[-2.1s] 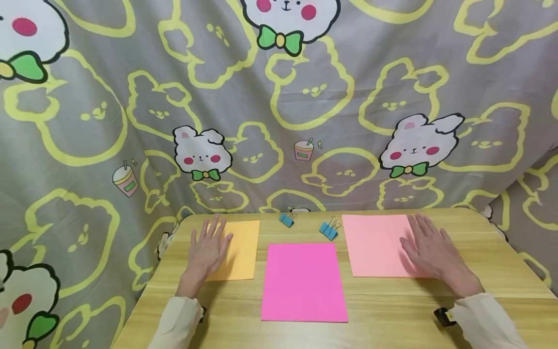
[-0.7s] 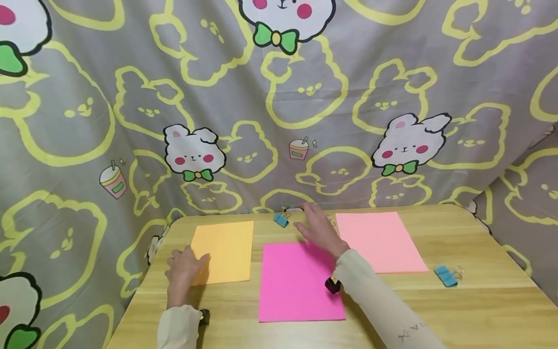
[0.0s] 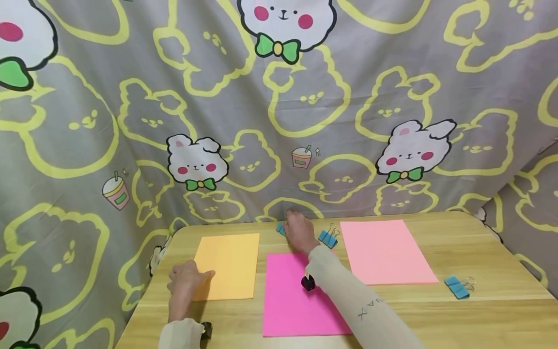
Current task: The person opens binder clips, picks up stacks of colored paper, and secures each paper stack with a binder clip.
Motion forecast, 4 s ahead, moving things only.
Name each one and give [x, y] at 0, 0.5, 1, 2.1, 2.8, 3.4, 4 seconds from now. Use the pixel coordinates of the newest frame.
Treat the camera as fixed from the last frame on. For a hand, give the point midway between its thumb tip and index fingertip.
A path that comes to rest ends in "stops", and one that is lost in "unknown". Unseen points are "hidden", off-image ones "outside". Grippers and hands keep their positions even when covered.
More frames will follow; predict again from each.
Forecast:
orange paper stack: [227, 267] [225, 265] [227, 266] [225, 266] [222, 253] [216, 235] [217, 235]
blue binder clip: [282, 229] [279, 230] [292, 239] [347, 240] [365, 240] [365, 235] [366, 241]
left hand: [205, 277] [201, 271] [199, 268] [199, 267] [199, 258] [200, 249] [204, 251]
right hand: [285, 222] [281, 226] [291, 237] [350, 237] [369, 236] [372, 232] [373, 238]

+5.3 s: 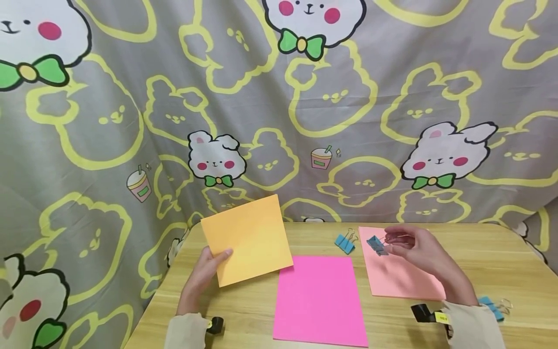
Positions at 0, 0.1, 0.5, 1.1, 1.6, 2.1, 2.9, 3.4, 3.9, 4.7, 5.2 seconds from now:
orange paper stack: [248, 239] [248, 240] [259, 243] [269, 248] [278, 250] [284, 254] [289, 257] [293, 259] [296, 260] [294, 258] [296, 265]
blue binder clip: [378, 245] [377, 246] [372, 245] [365, 246] [357, 245] [350, 251] [341, 253] [337, 254] stops
left hand: [231, 251] [232, 251] [242, 252] [252, 254] [259, 256] [265, 259] [271, 262] [275, 262] [277, 263] [276, 262] [270, 260]
right hand: [387, 242] [385, 243] [383, 242] [375, 247] [366, 246] [361, 252] [351, 252] [347, 253] [341, 255] stops

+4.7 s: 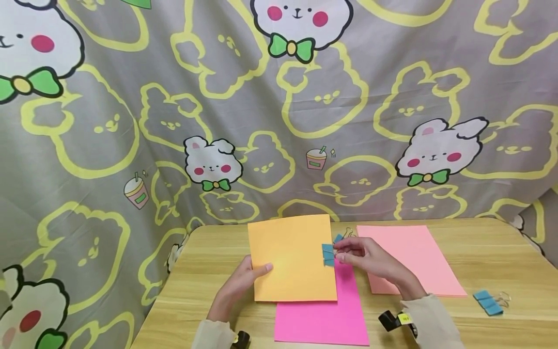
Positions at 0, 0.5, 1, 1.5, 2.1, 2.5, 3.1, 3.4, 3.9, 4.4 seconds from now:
orange paper stack: [292, 259] [295, 266] [292, 284] [289, 292] [279, 290] [265, 278] [238, 271] stops
blue binder clip: [329, 255] [329, 254] [322, 264] [309, 266] [304, 261] [283, 240] [250, 233] [244, 232] [241, 236] [242, 238]
blue binder clip: [338, 238] [338, 238] [338, 238] [338, 238] [338, 238] [338, 238] [338, 238] [341, 244] [343, 242] [356, 247]
left hand: [275, 263] [269, 261] [257, 268] [264, 272] [260, 268] [244, 255] [214, 253] [207, 256] [208, 261] [211, 263]
right hand: [338, 254] [338, 252] [329, 257] [312, 257] [322, 248] [345, 232] [349, 231] [349, 232] [348, 235] [365, 237]

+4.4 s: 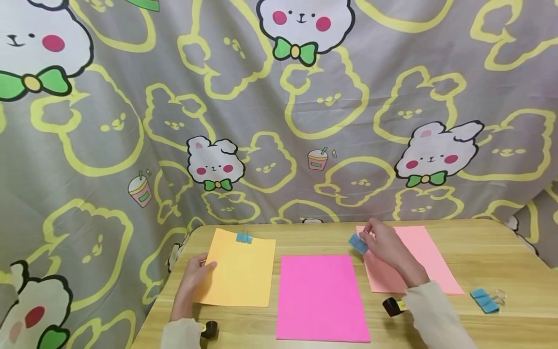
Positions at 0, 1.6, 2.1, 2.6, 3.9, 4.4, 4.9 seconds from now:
blue binder clip: [358, 243] [447, 262] [448, 256] [448, 257] [440, 257] stops
left hand: [213, 263] [215, 266] [232, 256] [269, 247] [319, 267] [315, 275] [312, 275]
right hand: [365, 236] [445, 260] [446, 250] [445, 250] [441, 251] stops

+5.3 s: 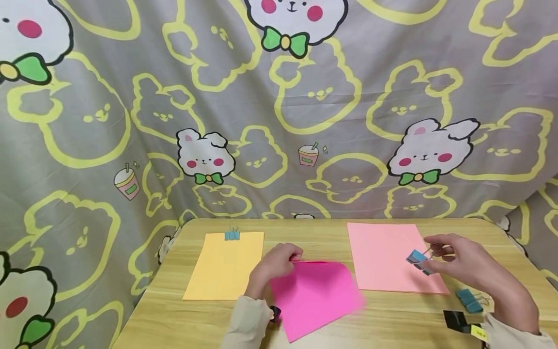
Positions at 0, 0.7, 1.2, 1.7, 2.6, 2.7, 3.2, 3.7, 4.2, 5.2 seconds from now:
hot pink paper stack: [316, 296] [296, 231] [298, 231] [298, 232] [299, 232] [299, 232] [301, 235] [303, 252] [299, 257] [299, 237]
blue binder clip: [419, 261] [416, 261] [414, 262] [415, 263] [414, 265] [414, 263] [413, 265] [413, 267] [413, 267] [400, 239]
left hand: [287, 262] [277, 238] [282, 238] [283, 240] [284, 237] [284, 238] [283, 241] [284, 244] [279, 245] [280, 236]
right hand: [427, 253] [425, 253] [423, 254] [423, 257] [423, 259] [423, 258] [423, 261] [423, 261] [422, 262] [412, 238]

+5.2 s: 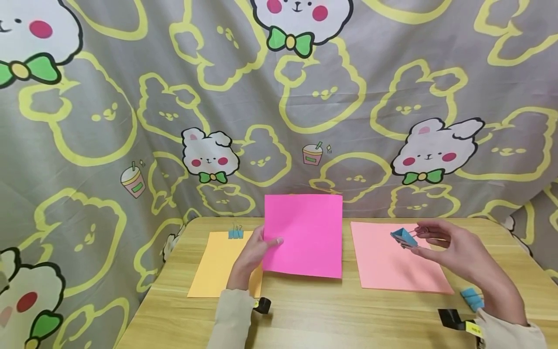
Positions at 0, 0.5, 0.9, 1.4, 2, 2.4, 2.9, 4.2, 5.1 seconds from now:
hot pink paper stack: [303, 236] [302, 233] [303, 232] [305, 234] [307, 235] [310, 236] [313, 239] [320, 243] [322, 243]
blue binder clip: [404, 238] [402, 233] [399, 235] [391, 234] [382, 236] [379, 237] [373, 237] [365, 241] [361, 243]
left hand: [284, 235] [283, 235] [284, 235] [286, 235] [288, 236] [290, 237] [293, 238] [299, 239] [302, 240]
right hand: [416, 237] [416, 233] [416, 232] [409, 233] [400, 237] [397, 239] [390, 240] [380, 243] [376, 243]

